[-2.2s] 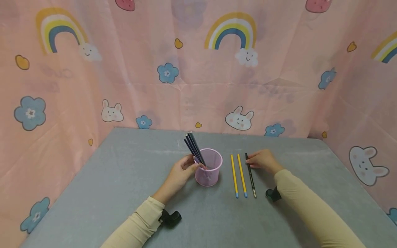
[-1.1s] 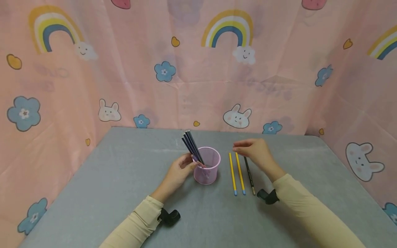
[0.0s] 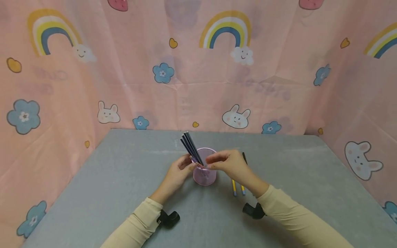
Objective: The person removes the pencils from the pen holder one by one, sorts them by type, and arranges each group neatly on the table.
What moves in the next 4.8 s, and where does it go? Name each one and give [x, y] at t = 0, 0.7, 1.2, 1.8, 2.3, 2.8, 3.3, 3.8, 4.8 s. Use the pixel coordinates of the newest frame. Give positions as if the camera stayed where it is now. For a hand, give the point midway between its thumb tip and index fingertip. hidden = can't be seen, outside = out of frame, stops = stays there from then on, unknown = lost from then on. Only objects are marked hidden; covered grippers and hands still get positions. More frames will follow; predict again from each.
orange pencil with yellow eraser: hidden hidden [200, 165] [203, 162] [208, 152] [210, 140] [211, 131] [229, 138] [249, 151]
right hand: [212, 162] [206, 165] [204, 166] [208, 159] [217, 144] [227, 134] [236, 130] [248, 133] [258, 139]

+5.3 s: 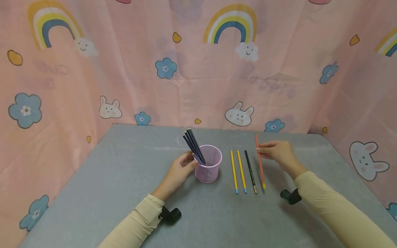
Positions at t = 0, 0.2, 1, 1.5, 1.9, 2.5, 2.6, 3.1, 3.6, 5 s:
orange pencil with yellow eraser: [260, 162] [261, 165] [259, 171] [259, 171] [259, 175] stops
right hand: [263, 147] [263, 150] [261, 159] [260, 160] [260, 152] [237, 150] [234, 151] [216, 156] [205, 160] [209, 148]

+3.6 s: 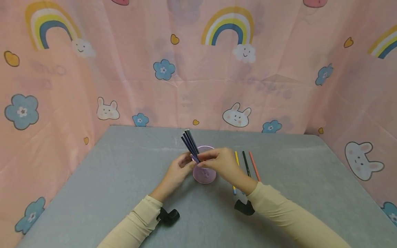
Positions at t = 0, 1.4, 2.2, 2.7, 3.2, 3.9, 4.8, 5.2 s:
purple pencil with pink eraser: [199, 164] [202, 159] [210, 142] [229, 141] hidden [264, 151] [266, 171] [265, 172]
right hand: [203, 160] [207, 149] [223, 129] [237, 123] [253, 124] [268, 132] [269, 152] [267, 157]

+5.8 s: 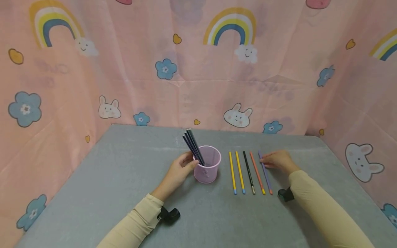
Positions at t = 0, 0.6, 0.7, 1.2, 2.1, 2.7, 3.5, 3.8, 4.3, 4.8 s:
navy pencil with white eraser: hidden hidden hidden hidden hidden hidden [195, 157] [195, 155] [196, 153] [188, 146]
left hand: [202, 156] [203, 156] [203, 156] [202, 155] [202, 156] [202, 156] [197, 146] [198, 146] [196, 144] [188, 136]
right hand: [266, 159] [266, 150] [263, 147] [246, 145] [225, 151] [223, 154] stops

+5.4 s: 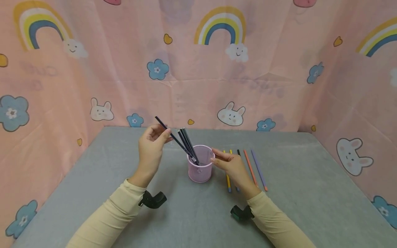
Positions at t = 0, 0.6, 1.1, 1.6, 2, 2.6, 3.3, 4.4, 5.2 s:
navy pencil with white eraser: [176, 139] [172, 143] [173, 150] [173, 155] [173, 157] [174, 165] [172, 167] [168, 168] [166, 173]
left hand: [175, 129] [175, 128] [179, 133] [182, 138] [182, 141] [182, 149] [182, 154] [181, 156] [178, 143]

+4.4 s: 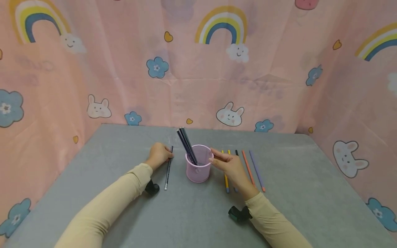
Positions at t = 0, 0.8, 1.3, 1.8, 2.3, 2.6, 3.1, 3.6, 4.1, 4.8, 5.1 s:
navy pencil with white eraser: hidden [187, 151] [187, 151] [187, 151] [188, 151] [187, 150] [185, 147] [181, 143] [175, 136] [169, 137] [165, 139]
left hand: [179, 155] [176, 143] [186, 144] [190, 145] [192, 146] [191, 145] [189, 141] [185, 136] [178, 129] [172, 128] [169, 130]

